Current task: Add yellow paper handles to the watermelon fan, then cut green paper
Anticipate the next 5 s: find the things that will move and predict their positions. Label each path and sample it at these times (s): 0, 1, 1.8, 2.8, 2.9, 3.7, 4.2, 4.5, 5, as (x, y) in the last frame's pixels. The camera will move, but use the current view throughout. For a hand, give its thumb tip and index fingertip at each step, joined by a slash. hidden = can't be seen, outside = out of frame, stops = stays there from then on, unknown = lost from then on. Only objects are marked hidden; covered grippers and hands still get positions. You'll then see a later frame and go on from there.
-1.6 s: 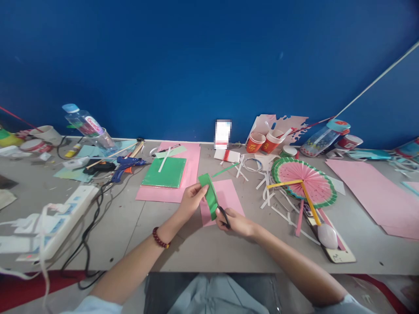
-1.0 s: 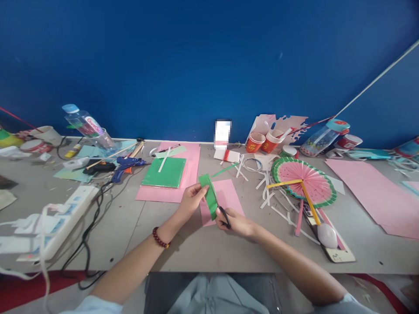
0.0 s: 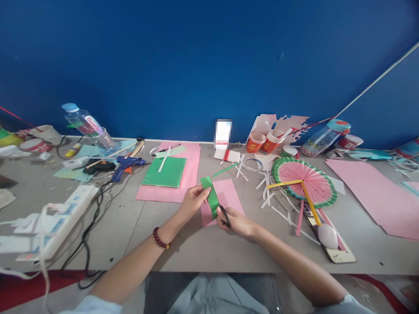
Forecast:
left hand: (211, 189)/(207, 198) (213, 190)/(209, 200) (211, 188)/(208, 194) (213, 189)/(211, 196) (213, 189)/(211, 196) (203, 182)/(205, 186) (208, 185)/(209, 191) stops

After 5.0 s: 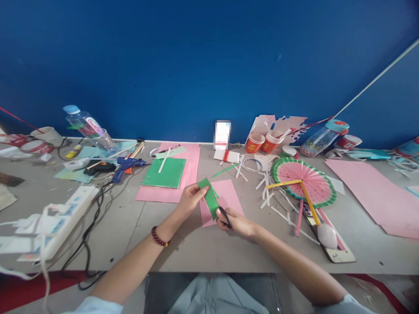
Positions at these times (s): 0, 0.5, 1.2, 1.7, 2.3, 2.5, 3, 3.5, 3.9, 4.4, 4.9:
black-handled scissors: (220, 208) (219, 209) (219, 209) (219, 209) (219, 209) (218, 209) (218, 208) (218, 208) (221, 203) (236, 195) (228, 205)
wide dark green paper strip: (209, 198) (209, 198) (209, 199) (209, 200) (209, 200) (208, 201) (209, 202) (210, 202) (210, 201) (204, 197) (189, 196)
left hand: (208, 187)/(210, 191) (207, 187)/(209, 190) (207, 186)/(208, 192) (207, 185)/(208, 191) (206, 186)/(207, 192) (207, 185)/(207, 193) (207, 187)/(208, 193) (207, 187)/(209, 192) (205, 185)/(204, 193) (199, 182)/(197, 189) (188, 177)/(187, 187)
right hand: (215, 209)/(229, 229) (215, 209)/(228, 228) (214, 210)/(228, 229) (214, 209)/(228, 229) (214, 210)/(227, 229) (214, 210)/(227, 229) (214, 209)/(228, 229) (214, 210)/(227, 229) (217, 205)/(228, 227) (219, 199)/(216, 197) (209, 223)/(208, 214)

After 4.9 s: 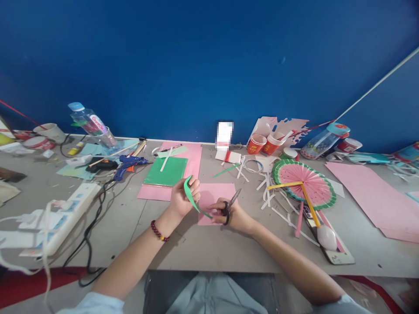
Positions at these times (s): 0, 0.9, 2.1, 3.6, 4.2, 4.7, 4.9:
black-handled scissors: (230, 205) (246, 174) (195, 181) (232, 142) (221, 148) (217, 154) (217, 152)
wide dark green paper strip: (191, 195) (200, 175) (196, 169) (202, 171) stops
pale green paper piece: (174, 152) (174, 152) (174, 152) (162, 134) (201, 159) (204, 150) (205, 150)
thin green paper offcut: (207, 215) (228, 173) hidden hidden hidden hidden hidden
left hand: (191, 176)/(189, 187) (192, 172)/(190, 178) (199, 179)/(206, 178) (148, 140)/(149, 130) (194, 150)/(196, 145) (189, 135)/(189, 129) (207, 151)/(205, 144)
right hand: (211, 222)/(209, 213) (238, 180)/(237, 182) (202, 188)/(207, 190) (231, 150)/(234, 148) (218, 159)/(214, 154) (212, 164)/(214, 164) (211, 163)/(213, 162)

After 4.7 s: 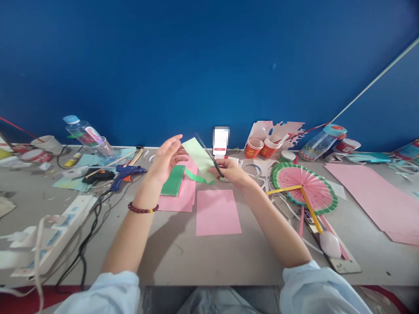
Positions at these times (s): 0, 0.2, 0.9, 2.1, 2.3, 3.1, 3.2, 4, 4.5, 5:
black-handled scissors: (213, 161) (213, 160) (218, 184) stops
pale green paper piece: (200, 158) (201, 158) (193, 149) (196, 152) stops
left hand: (184, 144)/(184, 137) (203, 159)/(201, 151) (197, 152)/(192, 148) (200, 157)/(197, 151) stops
right hand: (208, 172)/(211, 172) (207, 171)/(209, 169) (214, 191)/(212, 194) (212, 190)/(212, 193) (213, 188)/(212, 193) (213, 188)/(214, 194) stops

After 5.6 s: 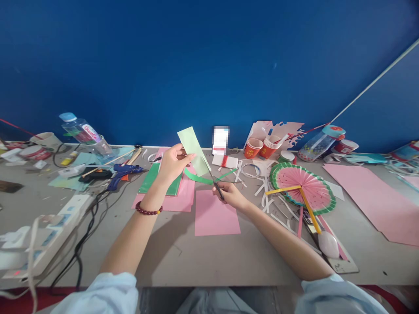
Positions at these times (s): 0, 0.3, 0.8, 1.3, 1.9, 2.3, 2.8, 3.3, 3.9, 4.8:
pale green paper piece: (194, 152) (194, 152) (194, 153) (193, 153) (198, 156) (199, 157) (202, 160) (203, 160) (202, 161) (200, 165)
left hand: (198, 156)/(194, 148) (198, 156)/(195, 150) (198, 155)/(195, 150) (198, 156)/(195, 151) (202, 158)/(199, 153) (204, 160)/(200, 156) (207, 163)/(205, 158) (207, 164)/(204, 158) (206, 164)/(204, 158) (204, 159)/(203, 162)

